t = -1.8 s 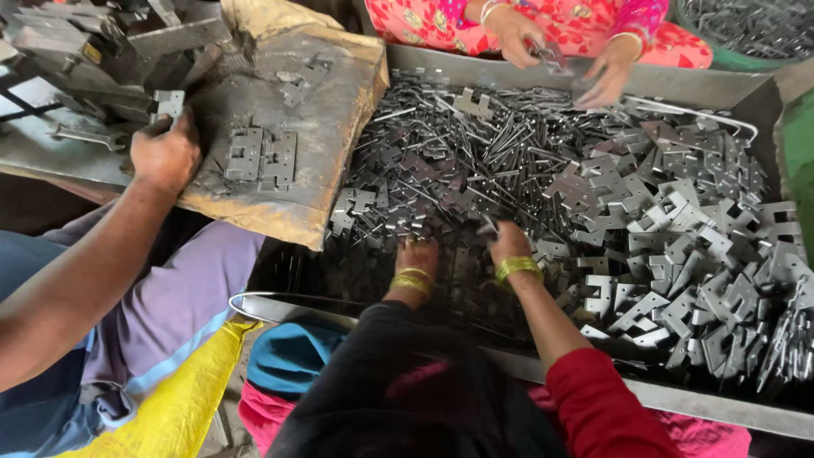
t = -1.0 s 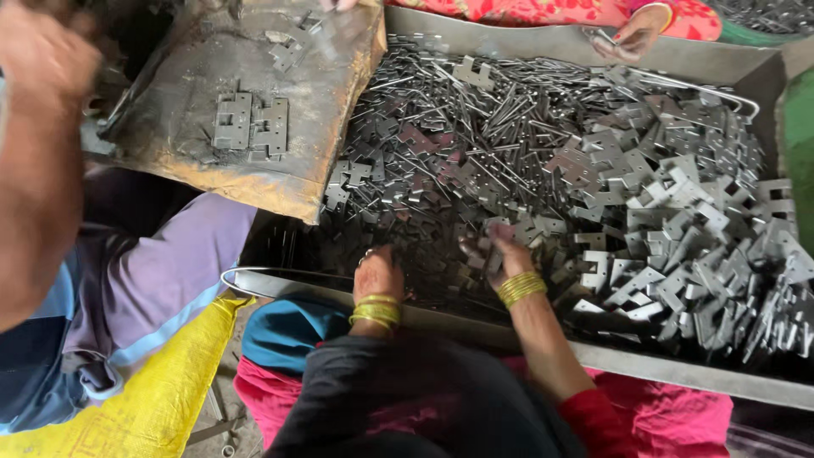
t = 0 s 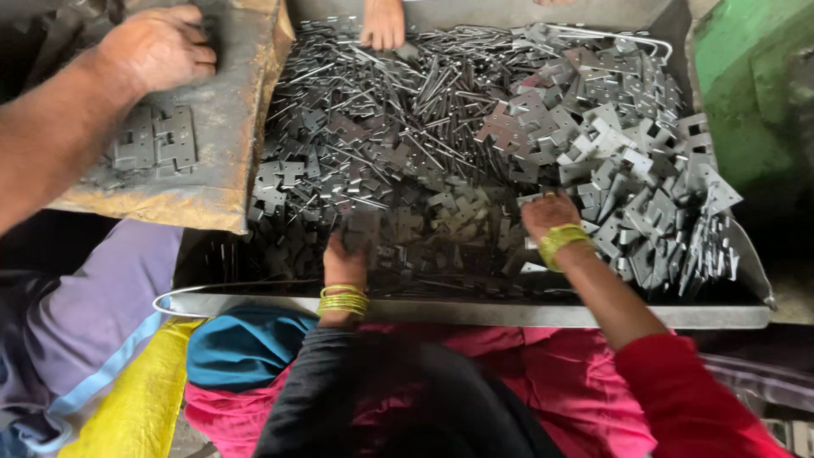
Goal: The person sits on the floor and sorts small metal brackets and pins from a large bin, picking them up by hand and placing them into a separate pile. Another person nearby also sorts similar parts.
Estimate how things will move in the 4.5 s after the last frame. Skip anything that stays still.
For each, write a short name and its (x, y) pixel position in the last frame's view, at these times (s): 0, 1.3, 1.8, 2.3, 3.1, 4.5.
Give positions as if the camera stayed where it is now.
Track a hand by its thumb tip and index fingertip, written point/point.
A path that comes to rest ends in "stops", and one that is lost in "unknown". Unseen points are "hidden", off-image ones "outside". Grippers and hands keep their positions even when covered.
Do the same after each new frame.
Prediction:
steel hinge with pin: (360, 232) (163, 99) stops
left hand: (369, 242)/(351, 226) (358, 282)/(334, 250) (353, 239)/(345, 237) (343, 193)/(333, 184) (339, 121)/(336, 125) (199, 129)/(196, 129)
right hand: (535, 212)/(535, 208) (391, 201)/(393, 196) (461, 223)/(465, 221) (456, 279)/(467, 256) (461, 263)/(465, 239) (448, 277)/(453, 262)

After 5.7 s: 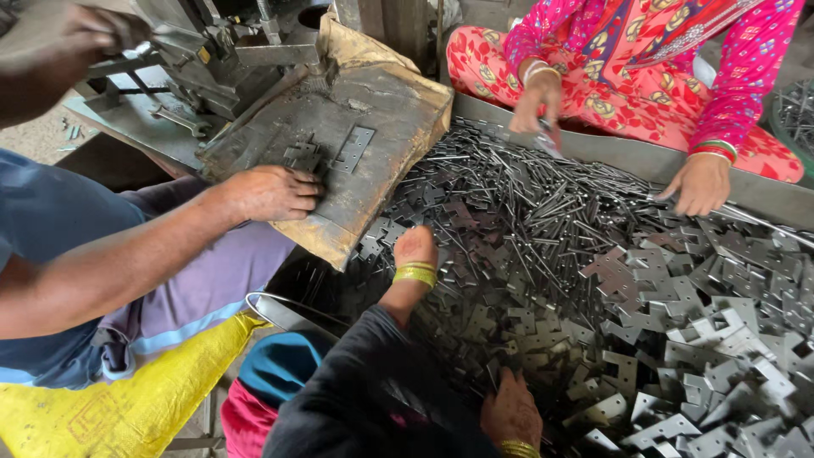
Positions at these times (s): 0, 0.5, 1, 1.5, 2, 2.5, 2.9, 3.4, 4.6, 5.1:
steel hinge with pin: hidden hidden hidden hidden hidden hidden (513, 371) (513, 350) (442, 296) (345, 170)
left hand: (429, 232)/(428, 231) (431, 263)/(430, 267) (362, 155)/(353, 146) (407, 326)/(406, 321) (425, 332)/(428, 318) (448, 303)/(450, 301) (450, 306)/(447, 290) (510, 329)/(502, 312) (442, 303)/(439, 293) (352, 192)/(333, 173)
right hand: (490, 395)/(507, 375) (493, 395)/(511, 372) (493, 389)/(507, 373) (509, 319)/(515, 320) (508, 310)/(508, 304) (534, 347)/(532, 346) (519, 348)/(514, 341) (536, 334)/(513, 328) (548, 333)/(556, 334) (530, 352)/(537, 337)

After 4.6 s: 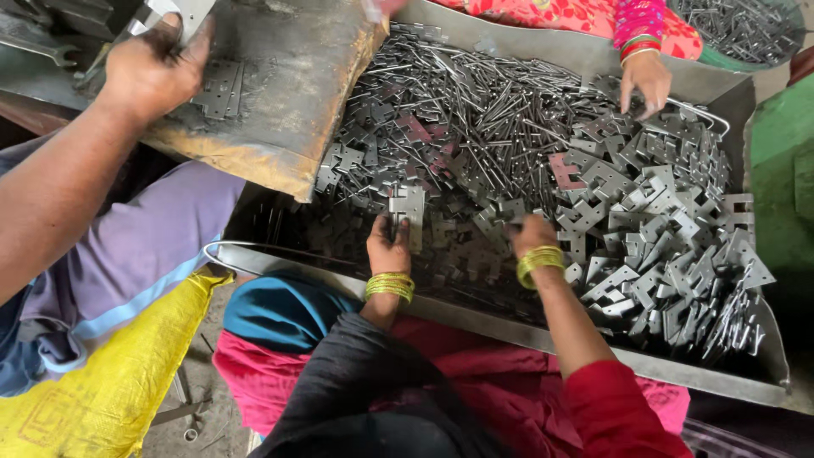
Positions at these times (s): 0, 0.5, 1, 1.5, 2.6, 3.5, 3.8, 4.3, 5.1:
steel hinge with pin: (407, 214) (274, 92) (254, 105) (254, 105) (254, 105) (254, 105) hidden hidden hidden
steel hinge with pin: hidden hidden hidden (623, 236) (465, 254) (396, 220) (398, 213) (377, 208) (363, 209)
left hand: (407, 222)/(402, 212) (287, 118)/(259, 98) (375, 256)/(362, 228) (444, 224)/(442, 216) (451, 230)/(440, 219) (397, 229)/(379, 214) (402, 222)/(383, 209) (385, 218)/(374, 206) (369, 223)/(348, 209)
right hand: (503, 231)/(510, 231) (490, 251)/(493, 237) (442, 200)/(443, 207) (594, 231)/(605, 225) (489, 237)/(468, 242) (481, 221)/(470, 209) (505, 217)/(506, 208) (471, 253)/(476, 251) (449, 231)/(454, 217)

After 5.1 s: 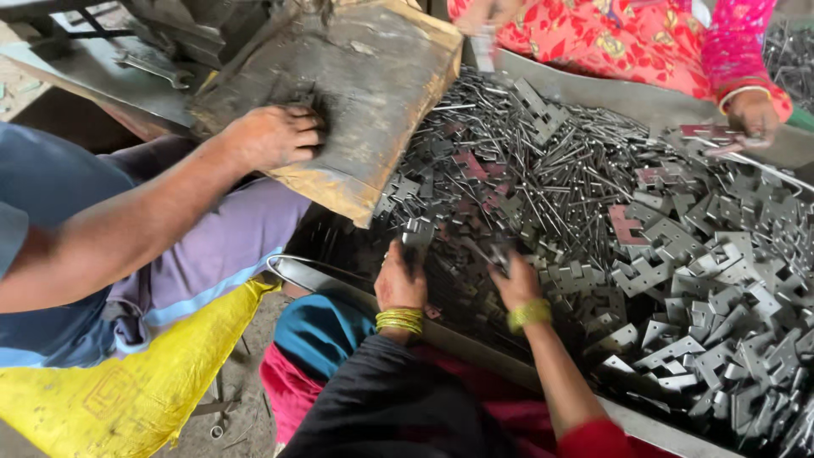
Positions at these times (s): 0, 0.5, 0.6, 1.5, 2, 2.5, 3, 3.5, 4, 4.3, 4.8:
steel hinge with pin: (416, 242) (353, 110) (340, 123) (340, 123) (340, 123) (340, 123) hidden hidden hidden hidden hidden
handful of steel hinge leaves: (490, 252) (587, 333) (575, 321) (571, 333) (569, 332) (569, 334) (555, 330) (513, 316) (511, 301) hidden hidden
steel hinge with pin: hidden hidden hidden hidden hidden hidden hidden hidden hidden (509, 296) (465, 253)
left hand: (417, 254)/(399, 238) (333, 107)/(323, 99) (386, 170)/(383, 163) (442, 302)/(455, 290) (444, 240)/(442, 221) (462, 254)/(468, 238) (482, 259)/(486, 250) (456, 258)/(455, 240) (509, 264)/(497, 253) (485, 280)/(476, 261) (459, 259)/(442, 248)
right hand: (495, 271)/(500, 257) (595, 327)/(589, 311) (587, 307)/(574, 295) (577, 319)/(581, 318) (574, 316)/(576, 311) (568, 318)/(566, 310) (558, 314)/(554, 306) (520, 301)/(520, 296) (539, 285)/(523, 292) (500, 271)/(484, 277) (537, 279)/(546, 267)

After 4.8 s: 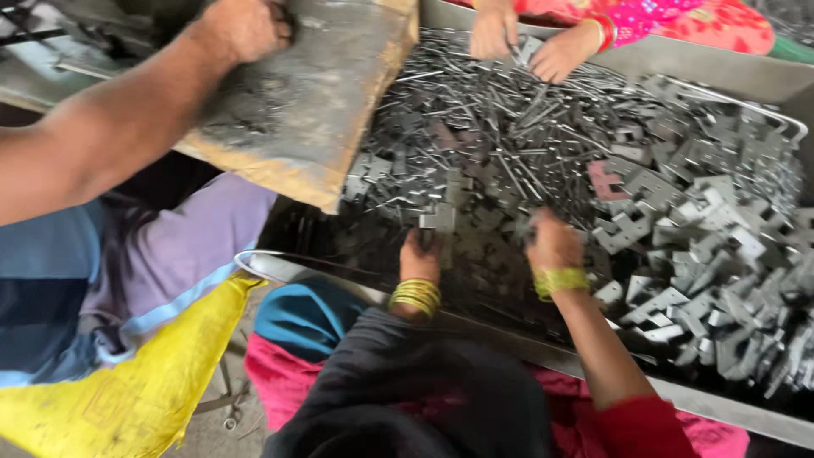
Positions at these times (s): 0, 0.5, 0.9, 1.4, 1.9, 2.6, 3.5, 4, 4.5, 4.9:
steel hinge with pin: (436, 225) (386, 227) (363, 217) (305, 108) (305, 108) (305, 108) hidden hidden hidden hidden
steel hinge with pin: hidden hidden hidden (557, 257) (507, 266) (491, 251) (393, 231) (342, 129) (264, 88) (264, 88)
left hand: (443, 233)/(425, 223) (407, 236)/(393, 225) (391, 221)/(373, 207) (414, 198)/(408, 191) (473, 224)/(470, 213) (481, 249)/(476, 236) (398, 238)/(391, 223) (349, 146)/(331, 124) (462, 208)/(459, 207) (445, 210)/(440, 200)
right hand: (524, 244)/(532, 231) (497, 249)/(500, 250) (469, 251)/(470, 251) (575, 241)/(571, 239) (521, 248)/(519, 251) (511, 231)/(518, 239) (517, 225)/(518, 217) (506, 246)/(512, 244) (516, 250)/(514, 255) (501, 244)/(493, 248)

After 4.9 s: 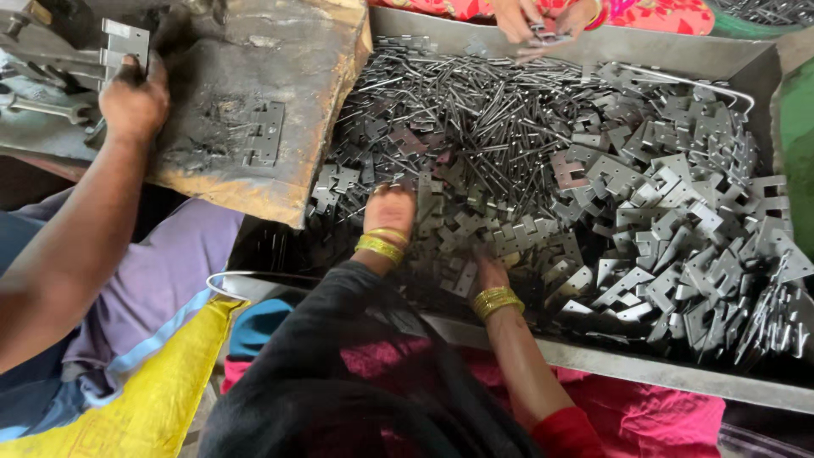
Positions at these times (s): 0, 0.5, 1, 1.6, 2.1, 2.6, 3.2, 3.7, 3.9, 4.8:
steel hinge with pin: (459, 274) (411, 243) (257, 89) (261, 134) (261, 134) (261, 134) (261, 134) (261, 134) (261, 134) hidden
steel hinge with pin: hidden hidden hidden hidden hidden (512, 278) (497, 274) (482, 287) (466, 277) (427, 249)
left hand: (418, 213)/(413, 204) (411, 239)/(399, 225) (255, 124)/(228, 107) (400, 282)/(404, 268) (364, 255)/(361, 236) (430, 199)/(421, 180) (434, 212)/(431, 203) (411, 213)/(407, 210) (426, 219)/(415, 215) (416, 253)/(413, 243)
right hand: (477, 240)/(472, 246) (436, 219)/(443, 232) (495, 262)/(503, 244) (439, 248)/(428, 249) (417, 246)/(418, 233) (530, 249)/(520, 249) (518, 254)/(514, 249) (495, 257)/(491, 259) (483, 246)/(475, 249) (531, 257)/(531, 245)

